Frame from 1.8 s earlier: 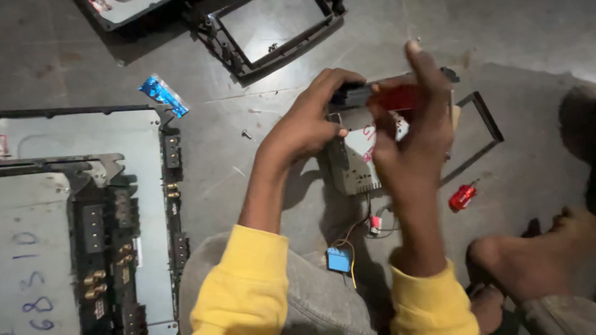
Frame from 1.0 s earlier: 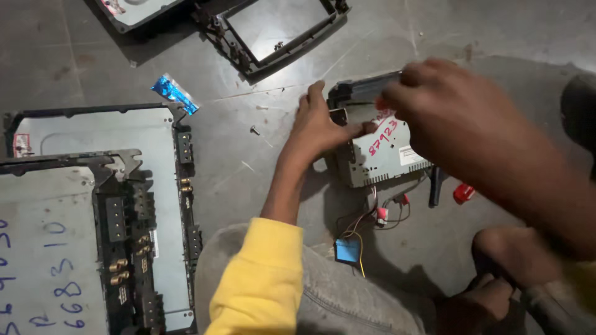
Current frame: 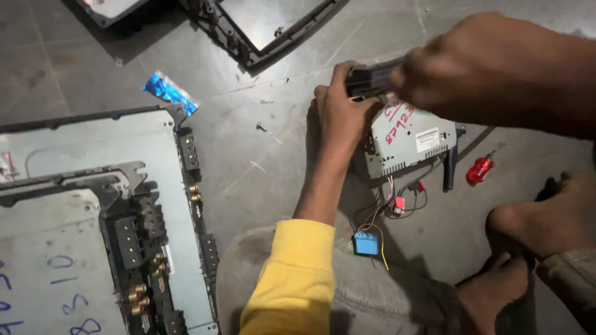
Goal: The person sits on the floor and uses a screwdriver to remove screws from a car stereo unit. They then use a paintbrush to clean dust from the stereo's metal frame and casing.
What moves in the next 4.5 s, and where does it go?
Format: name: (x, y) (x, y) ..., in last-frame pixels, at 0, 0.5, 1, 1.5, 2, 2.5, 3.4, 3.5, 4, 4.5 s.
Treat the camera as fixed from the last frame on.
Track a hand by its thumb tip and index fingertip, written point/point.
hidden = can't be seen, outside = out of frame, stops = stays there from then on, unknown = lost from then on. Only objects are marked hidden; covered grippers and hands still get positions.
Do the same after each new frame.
car stereo unit: (406, 126) (403, 128) (407, 116) (427, 102) stops
long red-handled screwdriver: hidden hidden hidden (427, 121) (426, 136) (409, 133) (376, 152) stops
small screw: (288, 80) (288, 80) hidden hidden hidden (394, 61) (363, 93) (363, 93) (363, 91) hidden
left hand: (380, 99)/(355, 60) (387, 99)/(355, 65) (339, 99)/(314, 46) (286, 71)/(281, 72) (358, 44)/(359, 41) (374, 50)/(383, 58) (342, 103)/(352, 95) (343, 103)/(354, 94) (342, 100)/(355, 93) (344, 96)/(355, 92)
right hand: (433, 84)/(428, 66) (421, 82)/(400, 64) (420, 86)/(445, 65) (438, 126)/(438, 127) (421, 146)/(434, 138) (405, 143)/(421, 129) (379, 162)/(378, 156) (381, 160)/(380, 155) (385, 157)/(383, 151) (371, 163)/(388, 152)

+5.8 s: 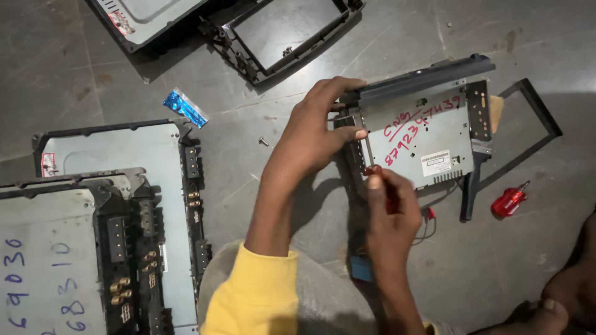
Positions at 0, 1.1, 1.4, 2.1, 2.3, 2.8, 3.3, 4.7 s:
car stereo unit: (417, 126) (420, 126) (420, 125) (421, 131) (428, 137) (434, 160) (404, 203) (468, 192)
long red-handled screwdriver: (374, 171) (375, 172) (373, 175) (370, 173) (370, 175) (374, 161) (435, 198) (397, 188)
left hand: (365, 136)/(362, 83) (365, 132)/(362, 84) (363, 132)/(361, 84) (348, 133)/(368, 86) (351, 131)/(370, 89) (342, 129)/(353, 91) (342, 53)/(336, 44) (381, 119)/(365, 85)
right hand: (375, 179)/(378, 173) (380, 179)/(379, 175) (370, 179)/(381, 172) (376, 171)/(375, 172) (364, 183)/(378, 181) (367, 164)/(380, 162) (426, 191)/(442, 189) (394, 195)/(397, 186)

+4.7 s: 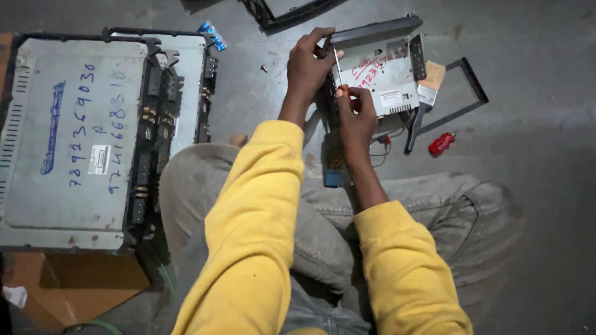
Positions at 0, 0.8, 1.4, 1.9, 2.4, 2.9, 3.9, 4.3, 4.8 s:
car stereo unit: (374, 70) (377, 71) (376, 76) (373, 71) (377, 72) (379, 74) (357, 73) (372, 85) (379, 71)
long red-handled screwdriver: (343, 87) (342, 90) (340, 95) (341, 92) (340, 93) (339, 88) (368, 92) (396, 50) (378, 66)
left hand: (341, 54)/(332, 28) (341, 59)/(332, 32) (324, 71)/(332, 34) (323, 71)/(331, 33) (328, 70)/(334, 33) (326, 71)/(337, 33) (328, 72)/(317, 37) (345, 81)/(336, 51) (308, 37)/(310, 29)
right hand: (340, 89)/(344, 89) (338, 91)/(348, 89) (337, 91)/(346, 96) (333, 90)/(349, 94) (330, 93)/(346, 96) (342, 91)/(345, 100) (361, 85)/(366, 92) (389, 55)/(397, 63) (372, 67)/(376, 75)

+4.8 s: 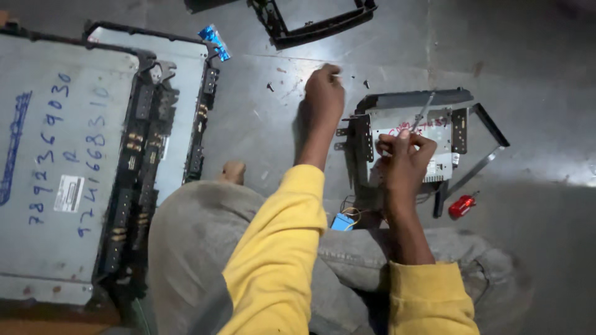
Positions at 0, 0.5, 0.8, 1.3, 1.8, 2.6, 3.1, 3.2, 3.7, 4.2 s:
long red-handled screwdriver: (413, 131) (398, 129) (383, 136) (496, 221) (489, 193) (485, 160) (488, 162) (488, 162) (480, 161) (475, 151)
small screw: (353, 77) (389, 101) (413, 117) (461, 149) (463, 139) (471, 109) (471, 113) (470, 113) hidden hidden
left hand: (333, 80)/(336, 72) (344, 67)/(349, 65) (380, 36)/(378, 35) (457, 138)/(457, 145) (462, 132)/(465, 134) (456, 122)/(471, 110) (454, 115)/(470, 109) (455, 113)/(468, 109) (459, 132)/(487, 102) (473, 117)/(480, 99)
right hand: (406, 133)/(407, 139) (392, 133)/(393, 138) (382, 140)/(382, 138) (490, 225)/(502, 220) (482, 193)/(498, 197) (482, 162)/(494, 166) (480, 165)/(501, 162) (479, 166)/(501, 163) (481, 163)/(484, 166) (481, 155)/(470, 167)

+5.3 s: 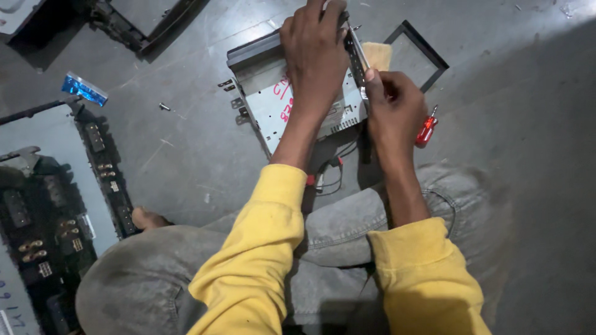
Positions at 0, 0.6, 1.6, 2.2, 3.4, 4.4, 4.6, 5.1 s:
car stereo unit: (293, 86) (293, 85) (289, 86) (285, 97) (298, 95) (306, 82) (285, 76) (302, 108)
long red-handled screwdriver: (368, 72) (363, 72) (365, 76) (369, 84) (461, 65) (496, 100) (504, 107) (504, 107)
thin black rectangular trim frame: (413, 59) (413, 59) (413, 59) (413, 59) (413, 59) outside outside (307, 89)
left hand: (344, 30)/(342, 2) (342, 36)/(342, 3) (331, 48)/(336, 5) (327, 48)/(331, 11) (253, 70)/(194, 60) (234, 81)/(233, 47) (212, 102)/(212, 61) (221, 94)/(229, 82)
right hand: (369, 71)/(377, 80) (369, 70)/(365, 87) (351, 76)/(367, 78) (358, 87)/(373, 83) (451, 70)/(477, 55) outside (467, 36)/(485, 17) (408, 155)/(387, 145)

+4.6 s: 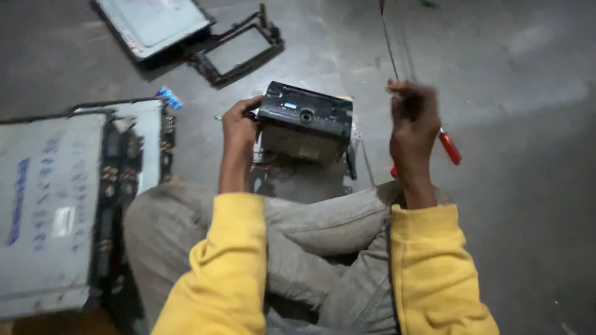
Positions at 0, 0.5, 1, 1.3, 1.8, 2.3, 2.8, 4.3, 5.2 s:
car stereo unit: (304, 119) (310, 140) (325, 160) (306, 175) (297, 168) (298, 163) (299, 155) (295, 158) (295, 158)
thin black rectangular trim frame: (393, 51) (314, 131) (332, 151) (306, 170) (292, 168) (295, 162) (296, 154) stops
left hand: (257, 121)/(264, 98) (262, 119)/(269, 112) (278, 136)/(291, 122) (262, 126)/(275, 124) (260, 135)/(259, 131) (249, 135)/(244, 133) (253, 126)/(254, 136) (244, 133)/(249, 138) (288, 193)/(285, 192)
right hand: (396, 99)/(401, 90) (371, 168)/(357, 157) (378, 204)/(372, 185) (329, 238)/(334, 214) (324, 218)/(326, 186) (342, 171)/(339, 159) (346, 169)/(341, 163) (330, 202)/(334, 158) (335, 199)/(336, 156)

